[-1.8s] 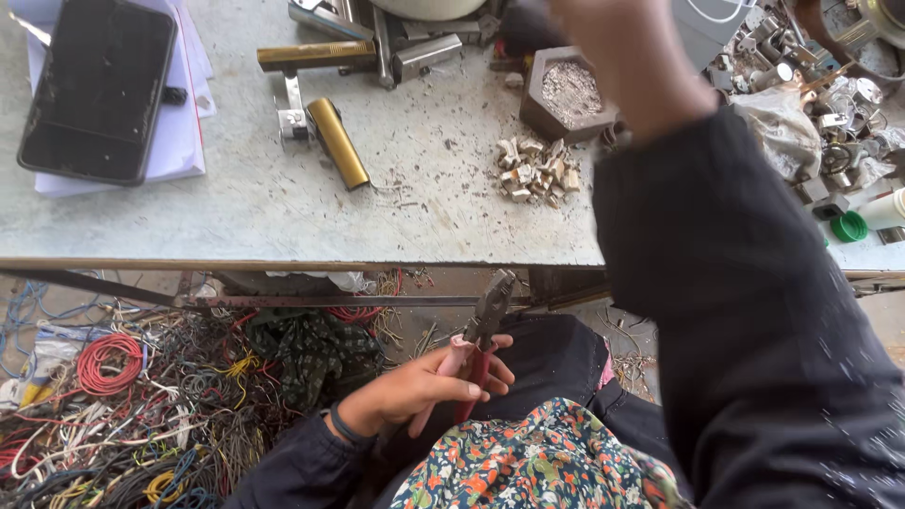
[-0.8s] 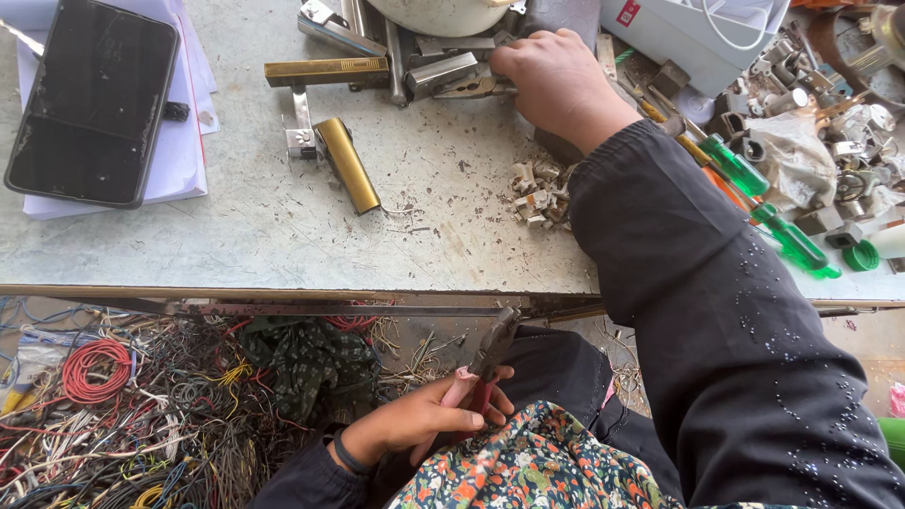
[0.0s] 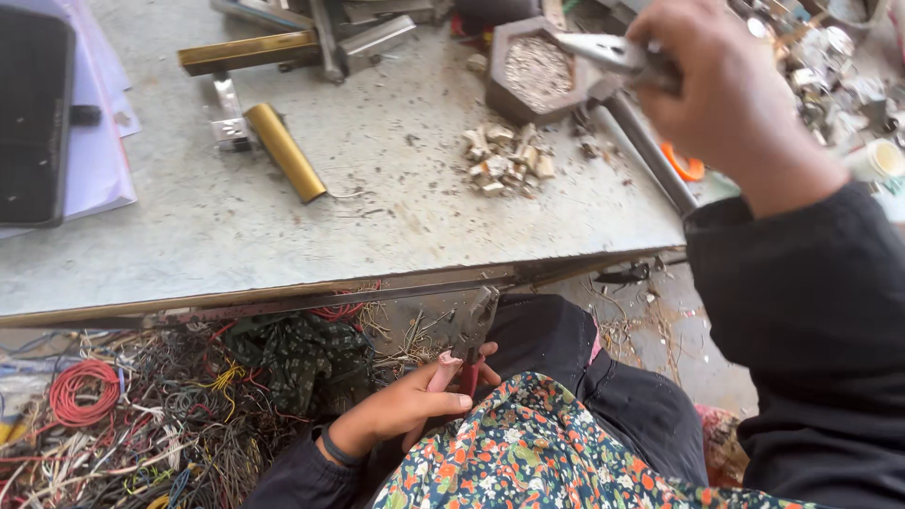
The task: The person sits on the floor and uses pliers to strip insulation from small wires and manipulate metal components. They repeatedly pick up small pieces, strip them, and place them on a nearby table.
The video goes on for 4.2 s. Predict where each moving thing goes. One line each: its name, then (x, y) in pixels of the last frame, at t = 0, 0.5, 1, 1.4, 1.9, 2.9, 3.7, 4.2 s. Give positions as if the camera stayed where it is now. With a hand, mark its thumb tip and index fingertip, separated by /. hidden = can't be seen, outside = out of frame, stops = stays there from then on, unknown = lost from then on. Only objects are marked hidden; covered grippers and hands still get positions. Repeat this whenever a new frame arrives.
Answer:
pink and red handled combination pliers: (475, 334) (497, 337) (555, 377) (704, 503) outside outside outside outside
grey needle-nose pliers: (622, 57) (584, 151) (801, 316) outside outside outside outside outside
small metal and copper component: hidden hidden (720, 315) outside outside outside outside outside
left hand: (465, 402)/(491, 353) (487, 416)/(512, 367) (537, 458)/(566, 400) outside outside outside outside outside
right hand: (650, 76)/(648, 55) (594, 167)/(597, 145) (760, 328)/(735, 314) outside outside outside outside outside

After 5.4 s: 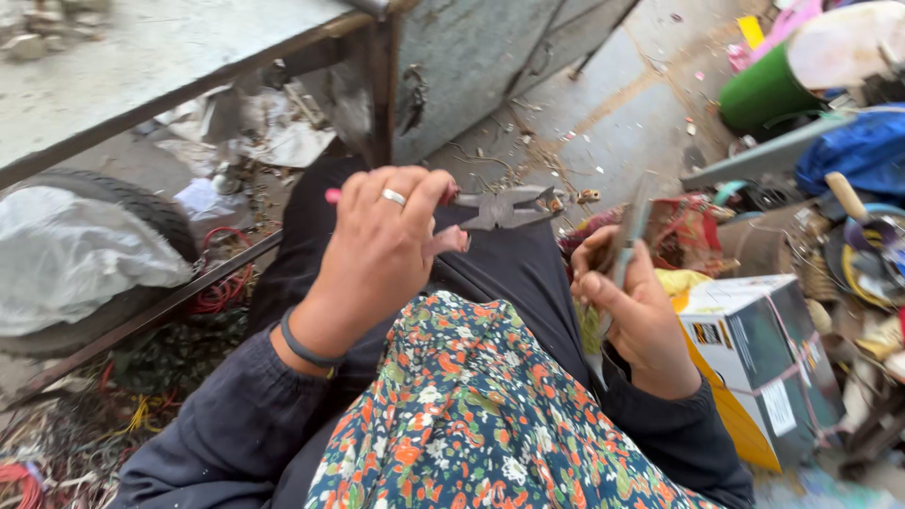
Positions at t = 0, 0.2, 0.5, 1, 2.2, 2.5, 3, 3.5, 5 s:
pink and red handled combination pliers: (491, 211) (435, 192) (417, 197) (419, 213) (405, 231) (405, 225) (403, 224) (396, 218) (408, 235)
grey needle-nose pliers: (629, 235) (601, 232) (563, 257) (493, 283) (478, 266) (470, 259) (461, 268) (491, 258) (476, 262)
small metal and copper component: (571, 199) (518, 178) (490, 185) (480, 206) (459, 225) (460, 219) (457, 216) (448, 208) (461, 225)
left hand: (466, 240)/(448, 185) (409, 225)/(385, 164) (393, 232)/(367, 173) (393, 240)/(373, 178) (382, 254)/(361, 199) (380, 250)/(360, 197) (383, 250)/(361, 204) (377, 247)/(355, 206) (385, 258)/(366, 220)
right hand: (593, 280)/(595, 242) (606, 290)/(566, 241) (571, 316)/(531, 253) (502, 313)/(494, 272) (491, 290)/(486, 263) (464, 315)/(477, 248) (476, 289)/(465, 258) (494, 282)/(490, 249) (468, 303)/(492, 281)

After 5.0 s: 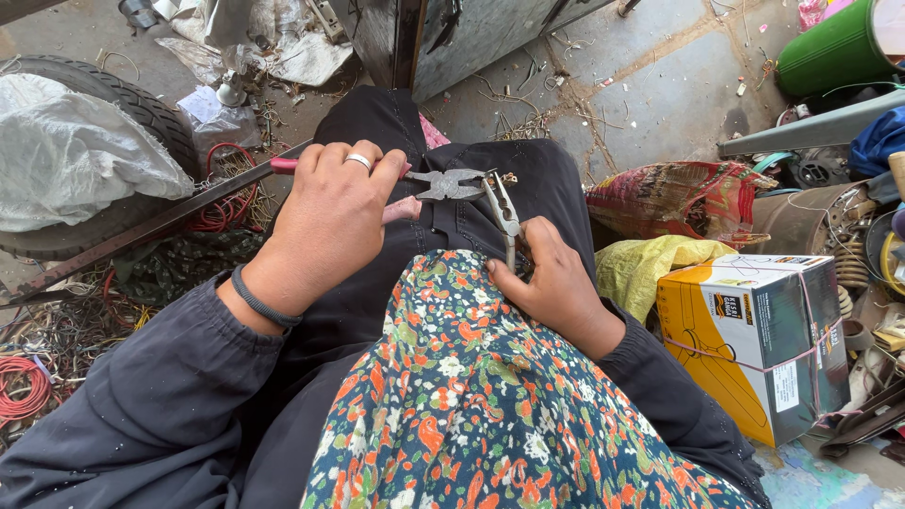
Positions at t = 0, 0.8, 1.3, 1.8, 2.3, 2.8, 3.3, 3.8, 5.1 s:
pink and red handled combination pliers: (443, 184) (447, 198) (453, 249) (470, 290) (481, 296) (493, 284) (492, 267) (461, 193) (442, 201)
grey needle-nose pliers: (508, 221) (518, 237) (541, 277) (568, 287) (606, 272) (594, 241) (617, 243) (544, 217) (508, 251)
small metal and copper component: (501, 178) (504, 202) (505, 264) (522, 312) (543, 304) (559, 285) (562, 267) (526, 179) (505, 206)
left hand: (414, 207)/(397, 160) (417, 221)/(405, 163) (415, 261)/(421, 217) (430, 299)/(451, 259) (447, 306)/(463, 268) (457, 296)/(482, 271) (453, 287)/(476, 260) (424, 220)/(435, 185) (411, 213)/(408, 163)
right hand: (493, 264)/(522, 243) (516, 269)/(536, 255) (556, 303)/(562, 280) (581, 286)/(567, 262) (564, 301)/(543, 287) (565, 280)/(552, 271) (571, 264)/(567, 247) (541, 271)/(526, 226) (503, 305)/(484, 262)

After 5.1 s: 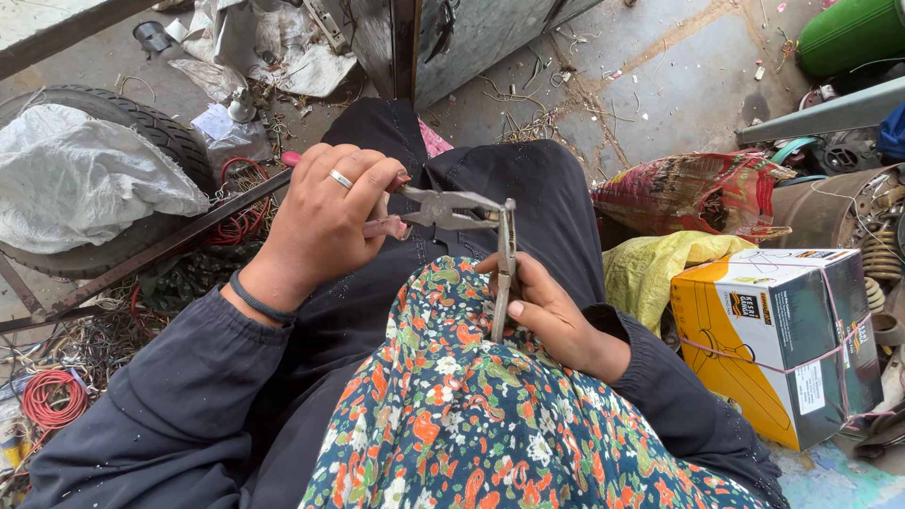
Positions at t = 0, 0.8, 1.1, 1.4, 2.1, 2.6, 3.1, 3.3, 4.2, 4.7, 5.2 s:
pink and red handled combination pliers: (436, 209) (439, 234) (443, 270) (445, 270) (464, 246) (450, 229) (467, 287) (473, 286) (483, 286) (445, 195) (401, 161)
grey needle-nose pliers: (506, 254) (510, 262) (533, 289) (529, 287) (545, 267) (556, 253) (579, 267) (588, 267) (611, 251) (560, 232) (501, 216)
small metal and copper component: (499, 211) (497, 231) (503, 266) (511, 266) (532, 244) (510, 227) (534, 293) (539, 290) (559, 279) (501, 176) (441, 129)
left hand: (407, 223)/(399, 175) (402, 250)/(414, 210) (404, 281)/(430, 250) (410, 289)/(441, 257) (421, 267)/(446, 233) (407, 259)/(432, 221) (427, 307)/(457, 274) (437, 304)/(462, 273) (442, 308)/(478, 276) (418, 253)/(433, 214) (411, 236)/(420, 201)
right hand: (503, 308)/(483, 266) (511, 315)/(509, 291) (542, 328)/(536, 300) (536, 326)/(523, 287) (523, 302)/(542, 275) (537, 288)/(552, 258) (542, 295)/(535, 270) (551, 289)/(541, 273) (570, 276)/(560, 265) (521, 293)/(541, 229) (513, 265)/(494, 228)

